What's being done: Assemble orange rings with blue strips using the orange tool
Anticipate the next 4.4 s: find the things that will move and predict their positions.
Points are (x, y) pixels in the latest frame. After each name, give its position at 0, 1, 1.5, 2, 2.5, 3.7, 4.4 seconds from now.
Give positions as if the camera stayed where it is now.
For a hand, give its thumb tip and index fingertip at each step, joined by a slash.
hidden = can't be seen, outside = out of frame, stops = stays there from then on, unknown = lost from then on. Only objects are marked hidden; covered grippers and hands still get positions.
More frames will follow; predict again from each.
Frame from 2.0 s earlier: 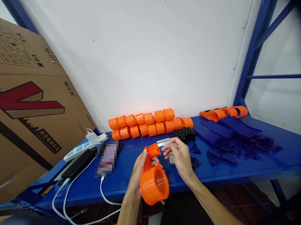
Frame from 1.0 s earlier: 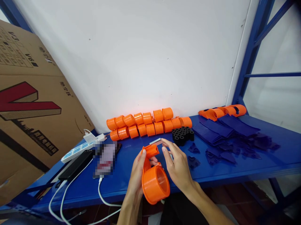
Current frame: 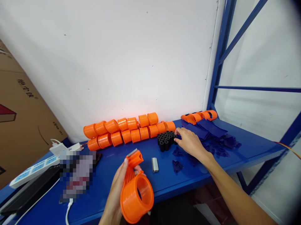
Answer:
orange plastic ring frame: (136, 191) (139, 196) (139, 196) (136, 189) (137, 191) (135, 204) (135, 208)
black roller tube: hidden (139, 158) (132, 159) (128, 156) (129, 158) (135, 161) (137, 163)
blue triangular cap: (177, 166) (177, 166) (177, 166) (178, 166) (174, 186) (156, 156) (144, 163)
left hand: (130, 159)/(139, 167) (133, 161)/(140, 161) (136, 162)/(139, 164) (134, 161)/(137, 160) (134, 160)/(139, 160) (137, 164)/(141, 170) (139, 166)/(142, 172)
right hand: (177, 138)/(177, 136) (146, 160)/(146, 161) (146, 163)/(139, 155) (181, 165)/(174, 156) (181, 191)/(173, 188) (155, 157)/(159, 155) (146, 164)/(149, 165)

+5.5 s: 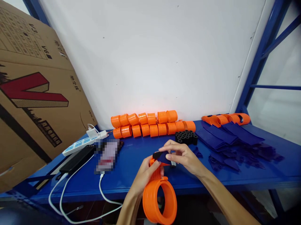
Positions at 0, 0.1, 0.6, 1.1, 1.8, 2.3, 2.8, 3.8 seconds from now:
orange plastic ring frame: (159, 194) (160, 193) (163, 197) (165, 191) (154, 167) (152, 169) (158, 177) (162, 180)
blue triangular cap: (164, 158) (164, 157) (165, 161) (164, 155) (148, 144) (142, 146) (147, 149) (150, 151)
curved blue plastic strip: hidden hidden hidden hidden hidden (219, 132) (171, 153) (160, 155)
left hand: (161, 158)/(165, 163) (162, 159)/(165, 160) (164, 160)/(168, 155) (162, 156)/(162, 155) (155, 153)/(152, 147) (146, 148)/(154, 150) (148, 150)/(156, 151) (154, 153)/(152, 152)
right hand: (166, 155)/(159, 150) (166, 156)/(160, 146) (166, 159)/(156, 156) (173, 157)/(167, 153) (232, 132)/(231, 134) (222, 128)/(221, 131) (182, 154)/(174, 151) (174, 161)/(165, 156)

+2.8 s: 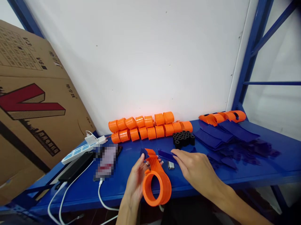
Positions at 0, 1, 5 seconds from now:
curved blue plastic strip: (167, 156) (158, 158) hidden
left hand: (146, 154)/(153, 155) (151, 157)/(149, 156) (146, 152)/(149, 149)
right hand: (179, 157)/(171, 153) (171, 164)/(162, 160) unknown

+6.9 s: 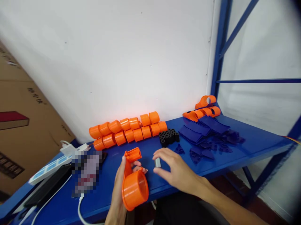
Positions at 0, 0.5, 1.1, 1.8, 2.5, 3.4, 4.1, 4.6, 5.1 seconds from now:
orange plastic ring frame: (134, 182) (131, 187) (130, 189) (132, 188) (136, 189) (135, 185) (135, 185) (137, 190) (142, 189)
thin metal blade: hidden hidden (154, 146) (149, 148) (148, 149) (135, 149) (136, 149) (139, 150) hidden
left hand: (129, 157)/(139, 163) (127, 157)/(139, 167) (128, 158)/(139, 167) (129, 156)/(143, 171) (133, 157)/(144, 171) (130, 156)/(140, 173) (131, 156)/(141, 170) (135, 158)/(143, 173) (139, 161)/(139, 156)
right hand: (155, 174)/(151, 163) (159, 167)/(157, 164) (159, 141)/(158, 145) (154, 147)/(154, 151) (154, 150)/(153, 152) (151, 160)/(142, 151) (164, 144)/(165, 143) (144, 157)/(145, 159) (143, 165)/(136, 156)

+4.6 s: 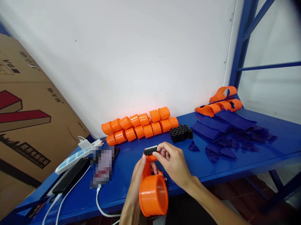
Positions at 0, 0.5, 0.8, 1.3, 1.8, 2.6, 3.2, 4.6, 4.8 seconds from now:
orange plastic ring frame: (152, 189) (154, 187) (155, 183) (155, 188) (154, 190) (152, 199) (153, 206) (148, 169) (154, 169)
black roller tube: (150, 151) (146, 153) (146, 152) (146, 153) (145, 154) (150, 157) (152, 160) (133, 150) (139, 146)
blue triangular cap: (193, 147) (193, 147) (193, 148) (193, 150) (188, 164) (160, 155) (159, 164) (136, 150) (146, 143)
left hand: (147, 154)/(156, 170) (151, 157)/(151, 153) (153, 155)/(155, 154) (151, 155)/(155, 155) (149, 156)/(156, 158) (153, 159)/(157, 165) (157, 164)/(160, 168) (144, 153)/(145, 153) (147, 154)/(147, 152)
right hand: (156, 153)/(158, 155) (156, 162)/(148, 152) (176, 148)/(170, 144) (188, 164)/(188, 157) (184, 167)/(179, 166) (161, 155)/(163, 156) (160, 163)/(166, 160) (156, 192)/(155, 182) (163, 193)/(166, 185)

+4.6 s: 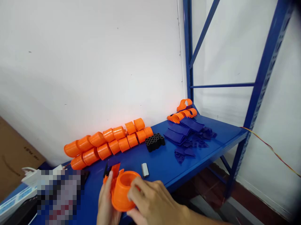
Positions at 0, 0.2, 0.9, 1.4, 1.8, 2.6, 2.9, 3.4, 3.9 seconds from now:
orange plastic ring frame: (122, 188) (129, 185) (127, 193) (133, 200) (136, 199) (139, 200) (140, 202) (141, 202) (128, 195)
black roller tube: (106, 171) (113, 164) hidden hidden hidden hidden hidden hidden hidden
blue triangular cap: (110, 169) (121, 160) (115, 163) (114, 174) (116, 173) (115, 176) (118, 175) (118, 175) hidden
curved blue plastic strip: hidden hidden (176, 133) (160, 146) (139, 165) (138, 169) (132, 173) (129, 174) (124, 172)
left hand: (118, 171)/(120, 171) (121, 171)/(122, 169) (114, 174)/(124, 167) (115, 175)/(123, 171) (117, 174)/(126, 171) (119, 177)/(120, 178) (122, 177)/(120, 179) (122, 176)/(119, 176) (115, 173)/(117, 173)
right hand: (131, 211)/(129, 200) (137, 209)/(139, 199) (178, 132)/(179, 133) (164, 141)/(162, 137) (149, 162)/(142, 161) (148, 164)/(145, 168) (142, 172)/(141, 179) (139, 179)/(134, 179) (139, 204)/(132, 200)

